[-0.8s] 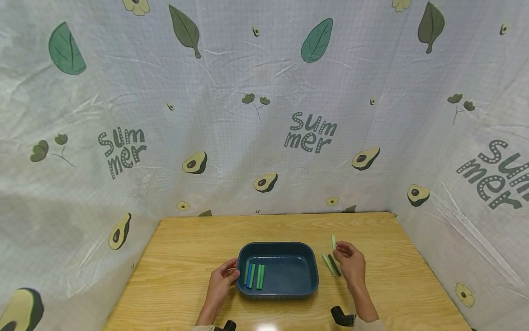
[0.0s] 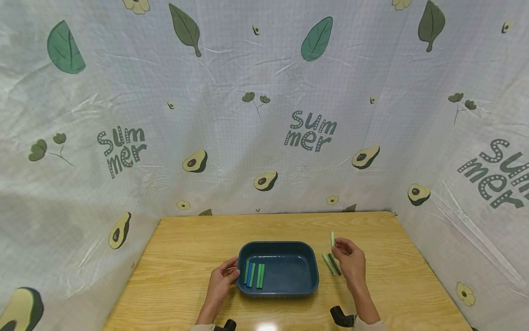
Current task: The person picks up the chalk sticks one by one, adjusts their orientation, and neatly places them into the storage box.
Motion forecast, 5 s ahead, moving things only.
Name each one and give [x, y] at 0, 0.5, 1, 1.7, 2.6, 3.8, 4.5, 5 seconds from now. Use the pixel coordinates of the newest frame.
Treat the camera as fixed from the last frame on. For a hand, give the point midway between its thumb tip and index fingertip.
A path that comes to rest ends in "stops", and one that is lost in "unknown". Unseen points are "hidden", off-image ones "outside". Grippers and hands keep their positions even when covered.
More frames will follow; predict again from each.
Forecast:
pale green chalk stick: [333, 243] [330, 243] [326, 242] [324, 244] [319, 245] [308, 248] [302, 250] [298, 252]
right hand: [331, 243] [328, 244] [323, 243] [321, 243] [316, 243] [305, 246] [300, 248] [296, 248]

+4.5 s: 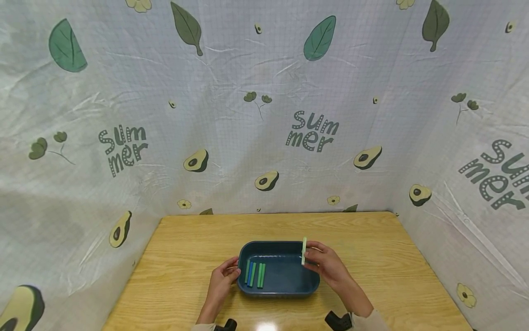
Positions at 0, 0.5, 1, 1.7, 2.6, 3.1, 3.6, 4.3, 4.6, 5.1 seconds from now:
pale green chalk stick: [304, 251] [301, 253] [298, 254] [295, 258] [289, 260] [285, 262] [279, 263] [277, 265] [276, 266] [274, 268]
right hand: [302, 248] [298, 249] [295, 251] [294, 254] [286, 257] [283, 258] [276, 260] [274, 263] [272, 264] [270, 267]

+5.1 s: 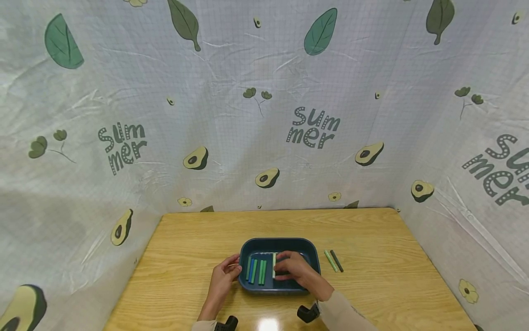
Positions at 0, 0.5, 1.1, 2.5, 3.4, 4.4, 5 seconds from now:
right hand: [271, 264] [270, 267] [270, 268] [278, 255] [291, 248] [308, 245] [322, 244]

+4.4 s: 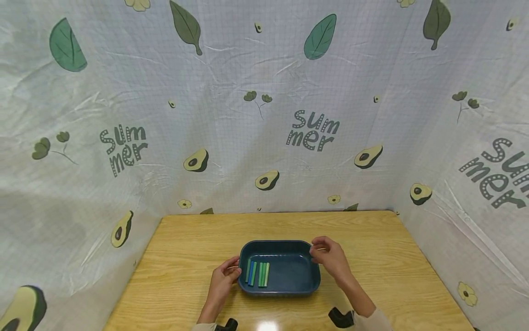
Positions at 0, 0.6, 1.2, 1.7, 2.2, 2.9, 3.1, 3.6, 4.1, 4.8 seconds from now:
right hand: [308, 246] [322, 245] [328, 248] [332, 250] [336, 253] [339, 257] [340, 258] [339, 261] stops

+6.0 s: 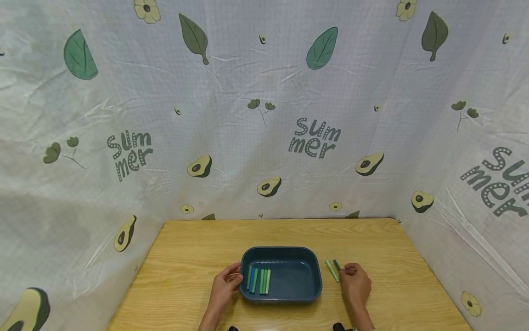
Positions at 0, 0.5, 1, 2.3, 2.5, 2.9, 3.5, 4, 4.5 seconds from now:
dark green chalk stick: [339, 269] [343, 268] [343, 268] [339, 266] [338, 266] [338, 266] [340, 263] [340, 261] [336, 257]
right hand: [341, 269] [343, 269] [343, 266] [337, 264] [337, 264] [336, 262] [339, 258] [339, 256] [334, 252]

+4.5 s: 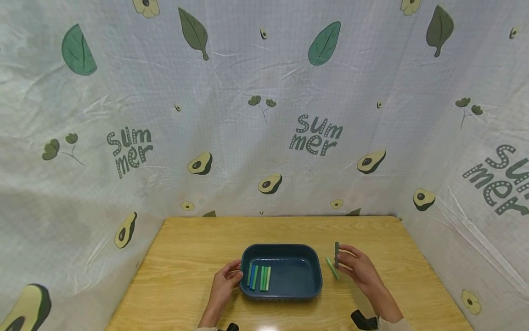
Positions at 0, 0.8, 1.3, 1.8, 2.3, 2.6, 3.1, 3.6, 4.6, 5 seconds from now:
dark green chalk stick: [336, 255] [329, 252] [322, 251] [317, 253] [312, 257] [310, 257] [305, 259] [300, 260] [290, 266] [286, 268]
right hand: [335, 249] [326, 247] [320, 246] [315, 248] [310, 251] [308, 251] [303, 253] [297, 255] [287, 261] [284, 263]

